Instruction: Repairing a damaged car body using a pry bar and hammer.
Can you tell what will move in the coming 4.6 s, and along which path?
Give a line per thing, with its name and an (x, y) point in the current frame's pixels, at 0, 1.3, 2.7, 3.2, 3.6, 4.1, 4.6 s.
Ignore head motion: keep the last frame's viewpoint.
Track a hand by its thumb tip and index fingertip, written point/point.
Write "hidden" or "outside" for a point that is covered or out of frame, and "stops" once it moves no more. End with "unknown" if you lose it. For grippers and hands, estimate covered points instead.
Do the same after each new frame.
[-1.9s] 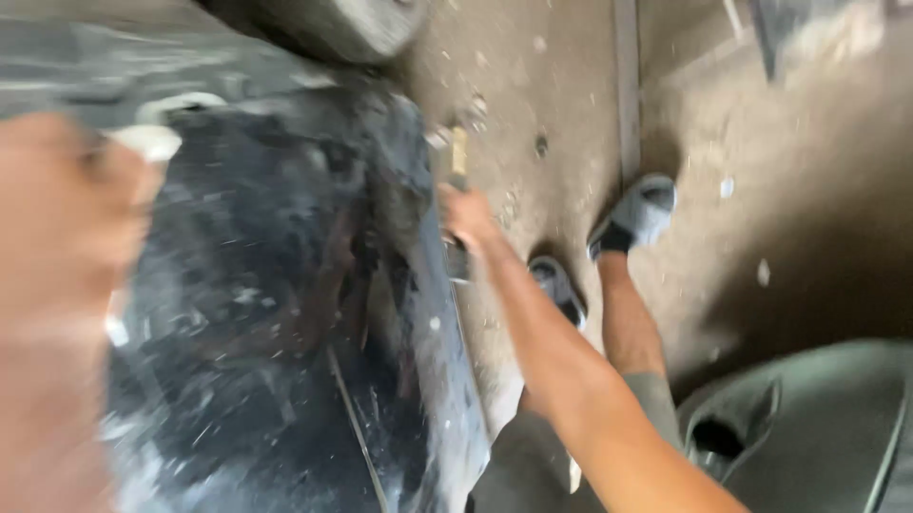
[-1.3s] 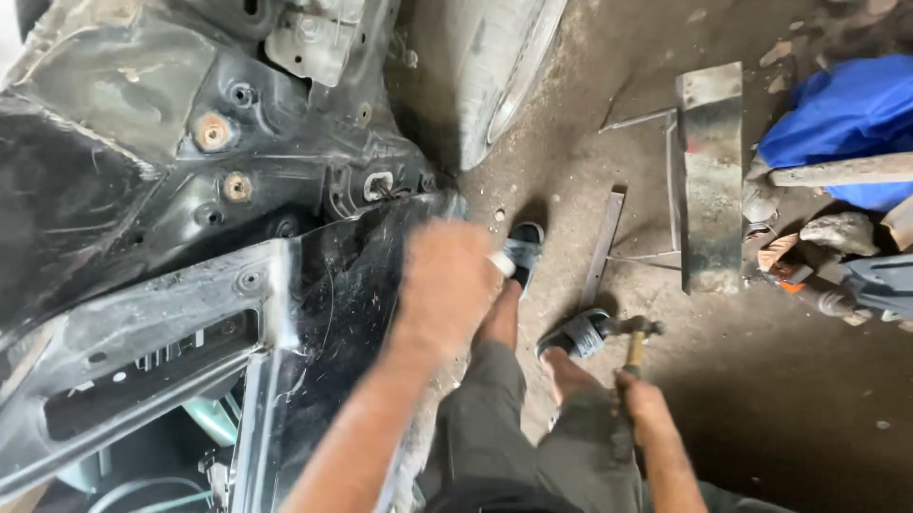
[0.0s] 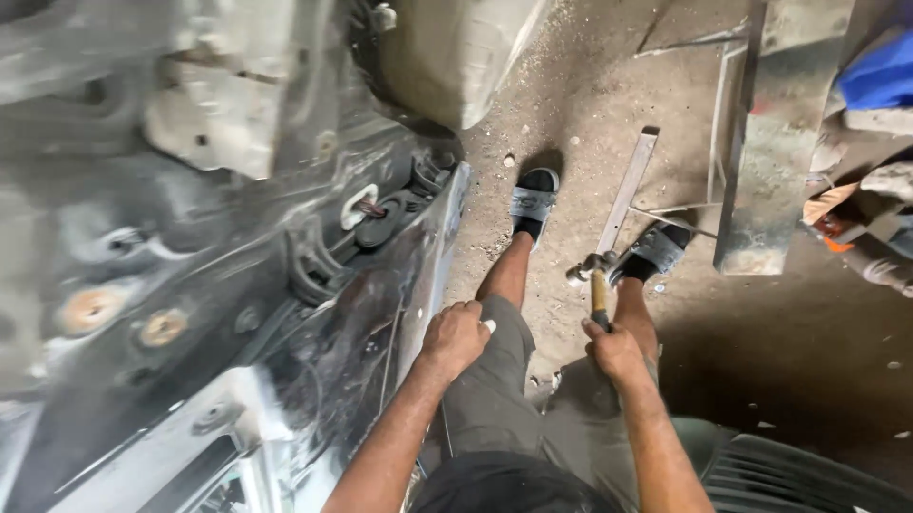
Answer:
ball-peen hammer with wooden handle and dark grip: (599, 316) (644, 288) (612, 285) (747, 314) (758, 270) (766, 321) (753, 371)
left hand: (487, 329)/(475, 317) (506, 318)/(489, 293) (502, 336)/(479, 311) (501, 381)/(481, 360) (504, 474)/(499, 468) (506, 471)/(504, 462) (499, 496)/(494, 484)
right hand: (588, 325)/(597, 343) (627, 294)/(628, 308) (597, 296)/(617, 260) (715, 330)/(723, 332) (732, 299)/(742, 308) (747, 323)/(757, 344) (732, 382)/(741, 387)

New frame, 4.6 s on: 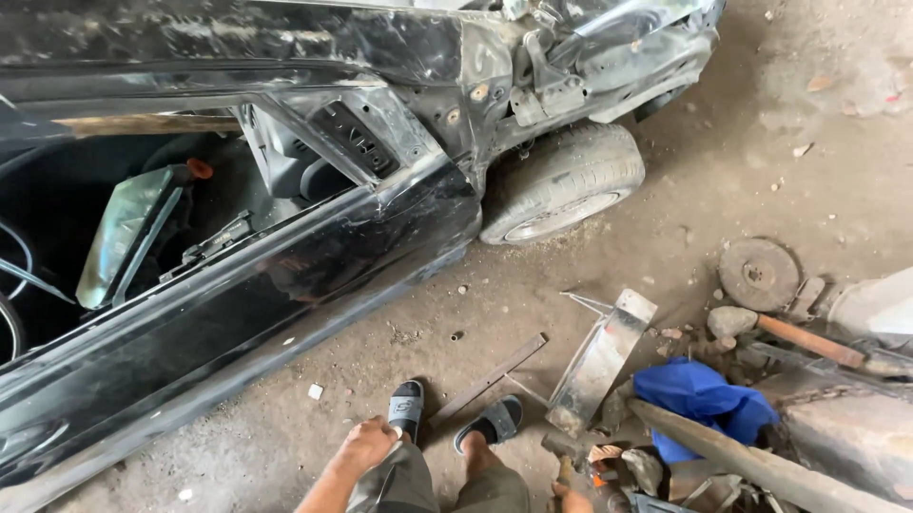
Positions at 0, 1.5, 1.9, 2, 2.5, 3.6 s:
ball-peen hammer with wooden handle and dark grip: (565, 476) hidden (518, 459) (523, 453) (576, 490) hidden
left hand: (396, 430)/(385, 430) (292, 474)/(288, 485) outside (273, 502)/(273, 501) (339, 448)/(338, 447) (361, 487)/(354, 491)

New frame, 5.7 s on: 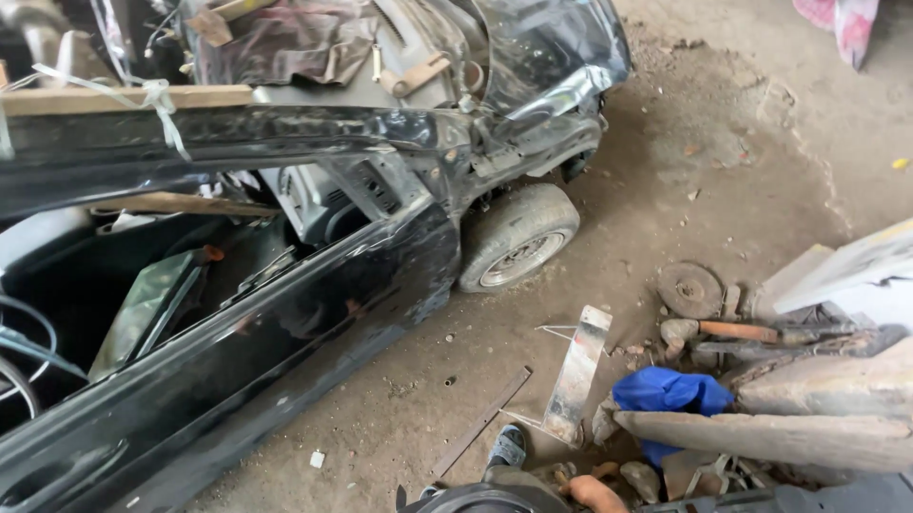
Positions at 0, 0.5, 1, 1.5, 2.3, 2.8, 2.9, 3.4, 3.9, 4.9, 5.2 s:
ball-peen hammer with wooden handle and dark grip: (562, 484) (592, 475) (581, 453) (501, 347) (499, 209) (494, 197) (503, 194) (478, 232) (458, 229) (434, 238) (434, 239)
right hand: (564, 481)/(573, 487) (578, 490)/(584, 487) (570, 450)/(574, 470) (494, 358)/(493, 368) (499, 198)/(486, 219) (498, 180)/(483, 199) (508, 179)/(487, 196) (471, 224)/(476, 236) (441, 234)/(458, 229) (444, 224)/(439, 232) (450, 232)/(440, 236)

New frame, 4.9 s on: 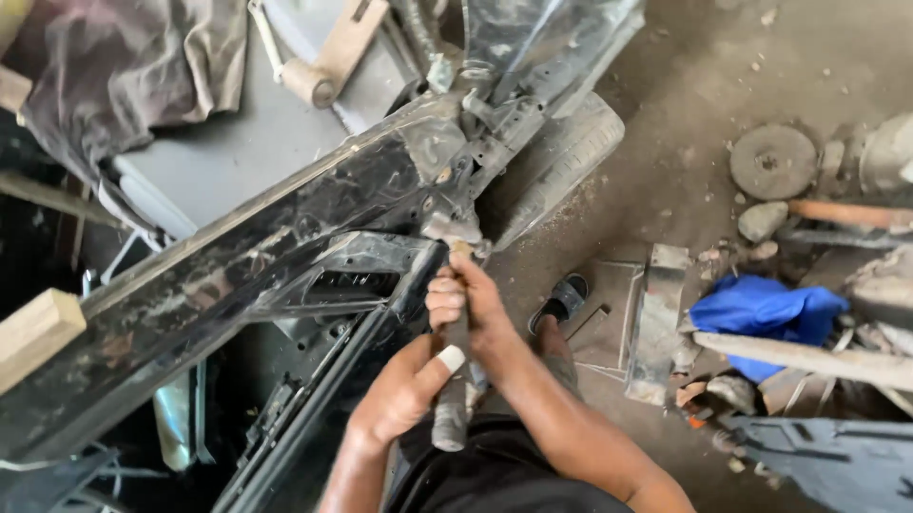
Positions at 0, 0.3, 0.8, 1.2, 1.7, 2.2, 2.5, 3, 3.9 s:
ball-peen hammer with wooden handle and dark grip: (455, 306) (457, 320) (461, 315) (427, 303) (427, 307) (467, 305) (472, 326) (501, 335) (429, 311)
left hand: (452, 352)/(460, 353) (448, 363)/(464, 366) (450, 359)/(464, 365) (416, 364)/(437, 352) (418, 377)/(434, 349) (452, 373)/(471, 385) (439, 378)/(452, 404) (478, 385)/(496, 402) (417, 386)/(440, 396)
right hand: (457, 254)/(456, 275) (470, 265)/(460, 287) (472, 264)/(467, 289) (434, 246)/(427, 271) (421, 248)/(421, 274) (459, 280)/(444, 296) (449, 297)/(442, 314) (485, 306)/(478, 322) (406, 295)/(404, 312)

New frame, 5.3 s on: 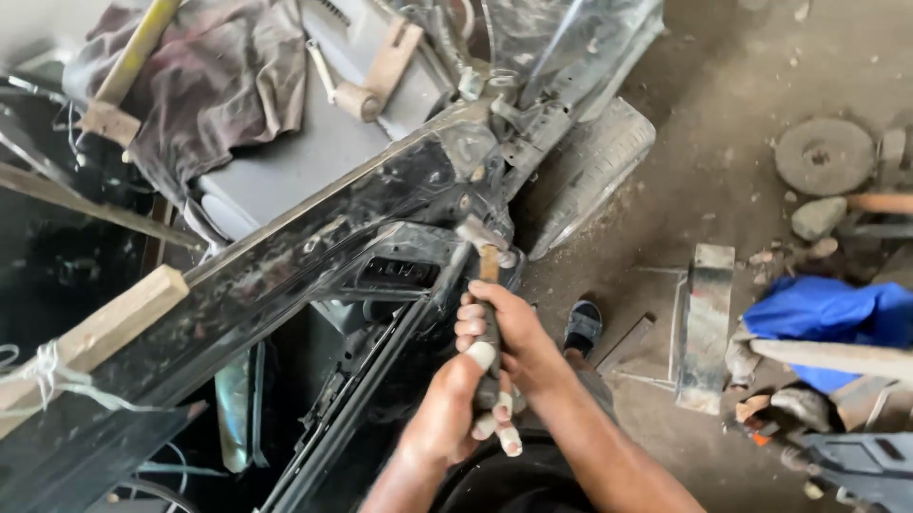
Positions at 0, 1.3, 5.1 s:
ball-peen hammer with wooden handle and dark grip: (488, 302) (620, 367) hidden
black car door: (357, 420) (321, 502) (350, 423)
left hand: (473, 345)/(503, 365) outside outside
right hand: (472, 284)/(469, 299) (608, 374)/(610, 377) unknown

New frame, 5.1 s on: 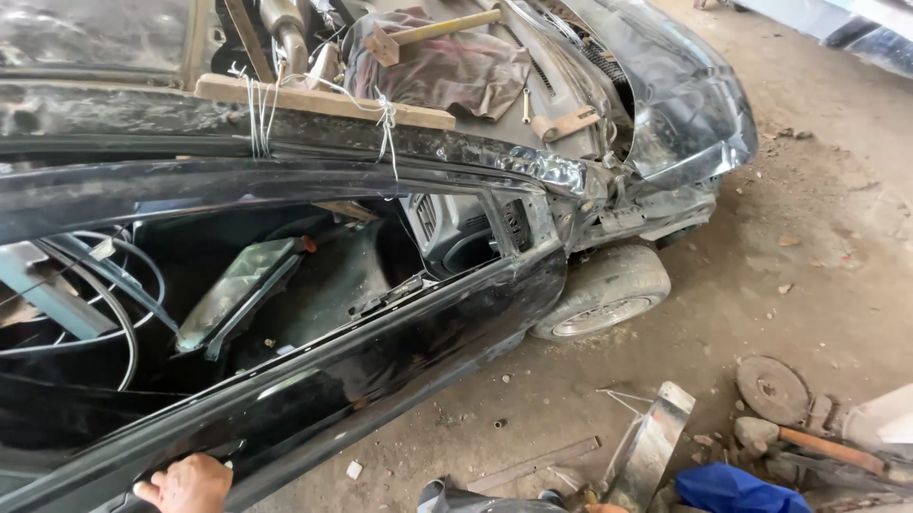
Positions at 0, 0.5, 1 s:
black car door: (364, 368) (339, 380) (338, 386)
left hand: (214, 468)/(207, 470) (214, 467)/(180, 464) (225, 476)/(181, 482)

